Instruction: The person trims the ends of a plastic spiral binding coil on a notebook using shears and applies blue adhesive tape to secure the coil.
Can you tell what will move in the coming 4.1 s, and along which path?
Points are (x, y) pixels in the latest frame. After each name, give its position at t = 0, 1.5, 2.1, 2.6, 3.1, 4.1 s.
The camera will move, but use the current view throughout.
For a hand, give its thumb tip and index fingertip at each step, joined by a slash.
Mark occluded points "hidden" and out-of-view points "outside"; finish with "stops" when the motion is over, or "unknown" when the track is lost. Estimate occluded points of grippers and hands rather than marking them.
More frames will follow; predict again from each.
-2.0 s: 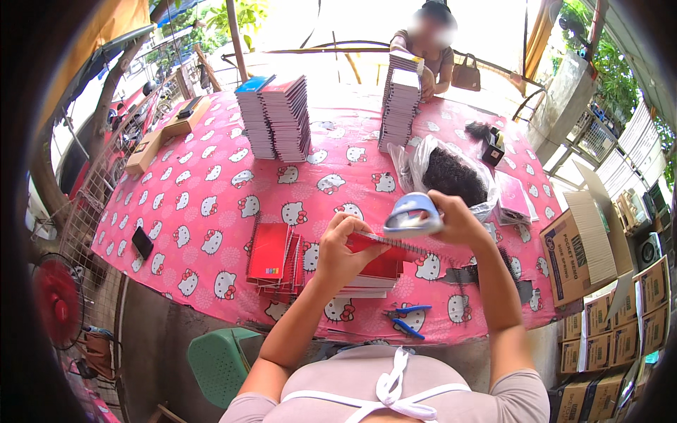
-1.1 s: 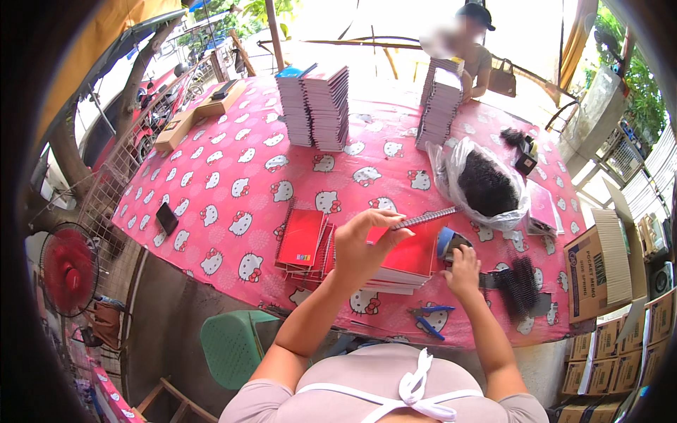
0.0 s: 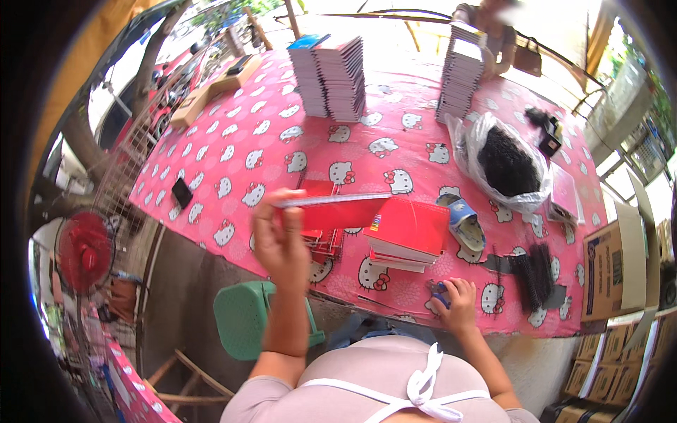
stack of red spiral notebooks: (320, 235) (270, 257) (301, 285) (314, 298) (312, 300) (298, 227)
left hand: (295, 206)/(286, 195) (263, 289)/(300, 202) (271, 286)/(345, 267) (282, 297)/(348, 272) (281, 298)/(338, 266) (307, 197)/(288, 168)
right hand: (436, 299)/(446, 282) (279, 305)/(350, 285) (293, 292)/(318, 296) (325, 327)/(356, 314) (289, 305)/(331, 295) (427, 216)/(455, 213)

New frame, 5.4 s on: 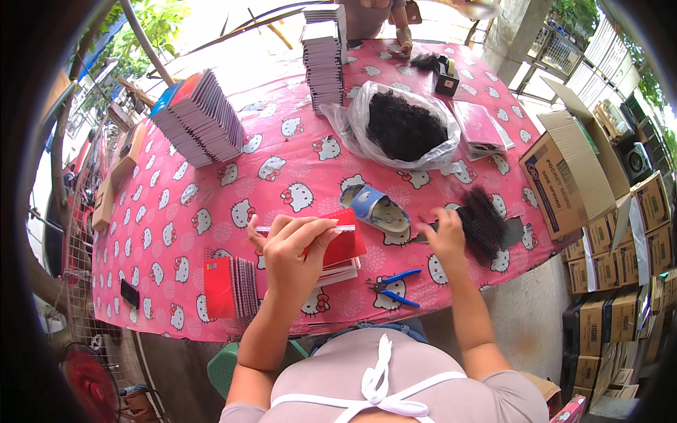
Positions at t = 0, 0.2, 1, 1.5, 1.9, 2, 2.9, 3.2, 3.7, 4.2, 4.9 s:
blue slide sandal: (376, 209) (376, 209) (376, 209) (376, 209) (376, 209) (376, 209) (435, 149) (405, 186) (313, 185) (393, 205) (344, 234)
blue-handled cutters: (394, 288) (394, 288) (394, 288) (394, 288) (394, 288) (394, 288) (394, 288) (394, 288) (394, 288) (394, 288) (353, 288)
red notebook: (328, 237) (329, 233) (330, 235) (330, 233) (338, 235) (338, 238) (336, 240) (333, 238) (321, 243) (315, 243) (314, 239)
black spiral coil: hidden hidden hidden hidden (354, 225) (353, 227) (373, 223) (354, 226) (324, 228) (315, 215) (338, 238)
left hand: (333, 230)/(329, 222) (338, 225)/(332, 219) (342, 230)/(332, 222) (337, 232)/(331, 219) (341, 233)/(335, 221) (343, 232)/(337, 221) (338, 233)/(320, 220) (337, 231)/(318, 211) (289, 235)/(274, 212) (295, 238)/(283, 227) (339, 270)/(330, 266)
right hand: (416, 227)/(426, 215) (446, 227)/(451, 222) (372, 226)/(366, 216) (355, 228)/(356, 213) (351, 230)/(358, 222) (353, 228)/(360, 222) (395, 170)/(394, 164) (383, 172)/(384, 163) (343, 184)/(340, 168) (413, 216)/(413, 194) (360, 294)/(358, 270)

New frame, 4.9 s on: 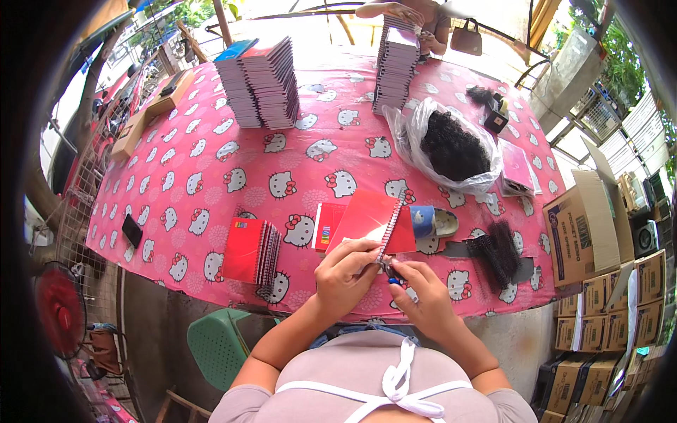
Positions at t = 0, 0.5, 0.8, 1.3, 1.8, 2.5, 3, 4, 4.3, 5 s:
blue slide sandal: (433, 223) (433, 223) (433, 223) (433, 223) (433, 223) (433, 223) (433, 223) (480, 188) (412, 192) (422, 200)
blue-handled cutters: (395, 278) (409, 293) (414, 296) stops
red notebook: (367, 224) (248, 243) (238, 251) stops
red notebook: hidden (383, 234) (378, 230) (363, 230) (371, 234) (372, 230) (373, 232) (378, 228) (381, 227) (371, 217)
black spiral coil: (389, 229) (270, 253) hidden hidden hidden hidden hidden hidden hidden hidden
black spiral coil: hidden hidden hidden hidden hidden (406, 224) (398, 222) (412, 226) (406, 224) (365, 198)
left hand: (380, 260)/(376, 253) (215, 257)/(216, 265) (219, 264)/(214, 270) (371, 229)/(375, 217) (387, 232)/(384, 221) (390, 228)/(380, 216) (386, 229)/(380, 216) (388, 227)/(379, 204) (384, 225)/(373, 197) (334, 214)/(330, 203)
right hand: (392, 288)/(396, 264) (411, 291)/(414, 277) (408, 213)/(410, 207) (401, 241)/(415, 225) (434, 234)/(435, 219) (414, 232)/(416, 225) (403, 229)/(408, 218) (442, 204)/(442, 189) (421, 203)/(419, 180) (427, 216)/(431, 197)

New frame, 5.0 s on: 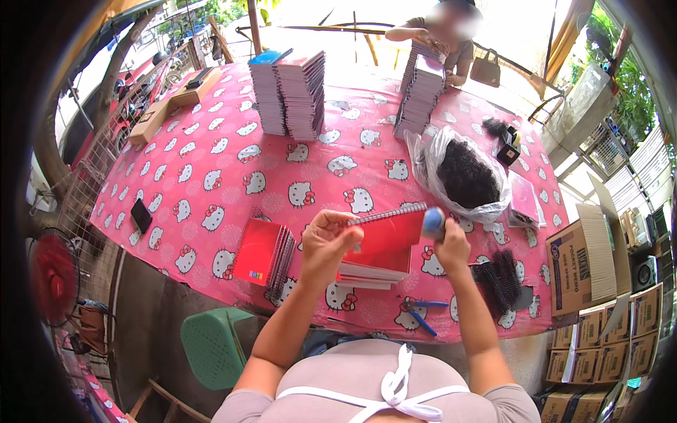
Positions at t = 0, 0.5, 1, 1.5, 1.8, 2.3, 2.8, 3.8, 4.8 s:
blue slide sandal: (434, 223) (421, 233) stops
red notebook: (387, 233) (391, 240) (377, 238) (362, 249) (330, 303) (288, 330) (283, 313) (244, 327) (256, 248)
red notebook: hidden hidden hidden hidden hidden (366, 245) (366, 245) (366, 245) (392, 244)
black spiral coil: (387, 214) (393, 230) (391, 227) (365, 240) (336, 265) (284, 308) (264, 305) hidden hidden
left hand: (356, 225)/(353, 214) (367, 232)/(366, 218) (359, 239)/(356, 223) (352, 252)/(357, 235) (306, 270)/(316, 258) (284, 315)/(276, 304) (270, 309)/(268, 296) (248, 294)/(259, 278) (221, 246)/(210, 236)
right hand: (437, 238)/(442, 221) (431, 238)/(438, 222) (366, 258)/(381, 223) (373, 250)/(379, 237) (319, 269)/(318, 256) (291, 308)/(293, 305) (276, 310)/(277, 301) (259, 324)/(240, 303) (412, 240)/(433, 222)

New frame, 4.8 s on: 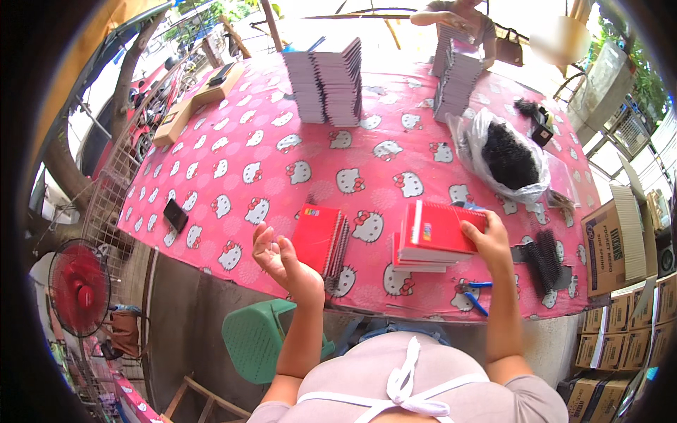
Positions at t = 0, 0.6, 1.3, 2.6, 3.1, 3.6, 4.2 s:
blue slide sandal: (469, 208) (469, 208) (469, 208) (469, 208) (469, 208) (482, 198) (445, 175)
red notebook: (446, 227) (452, 226) (457, 220) (453, 224) (458, 227) (461, 229) (443, 230)
black spiral coil: hidden hidden hidden (466, 220) (487, 230) (473, 224) (447, 216)
left hand: (280, 239)/(266, 230) (458, 227)/(457, 215) (462, 221)/(456, 211) (456, 225)/(455, 212) (457, 231)/(453, 215) (461, 230)/(455, 194) (413, 217)/(409, 193)
right hand: (466, 223)/(485, 204) (479, 240)/(496, 224) (500, 227)/(503, 210) (472, 225)/(479, 217) (481, 217)/(485, 211) (494, 206)/(494, 193) (466, 189)/(466, 171)

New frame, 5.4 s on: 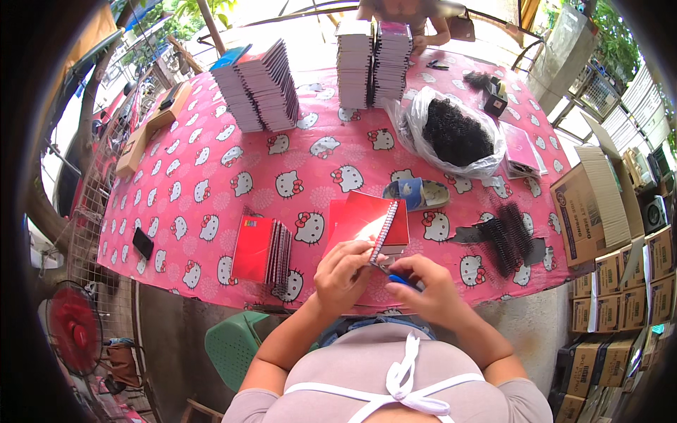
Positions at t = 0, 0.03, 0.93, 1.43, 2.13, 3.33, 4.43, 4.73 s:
blue-handled cutters: (398, 277) (394, 279) (421, 281) stops
red notebook: (365, 224) (366, 227) (251, 250) stops
red notebook: hidden hidden (406, 211) (383, 221) (381, 222) (383, 225) (368, 205) (365, 220)
black spiral coil: hidden hidden hidden hidden (405, 218) (402, 220) (379, 197) (387, 220)
left hand: (373, 257)/(369, 259) (373, 259)/(368, 261) (241, 241)/(213, 230) (390, 221)/(390, 208) (392, 223)/(387, 209) (387, 223)/(376, 205) (363, 226)/(359, 217) (380, 254)/(378, 247)
right hand: (395, 287)/(396, 269) (395, 286)/(393, 272) (414, 211)/(428, 200) (465, 249)/(470, 239) (410, 227)/(409, 212) (439, 200)/(434, 182) (420, 249)/(432, 221) (409, 289)/(418, 265)

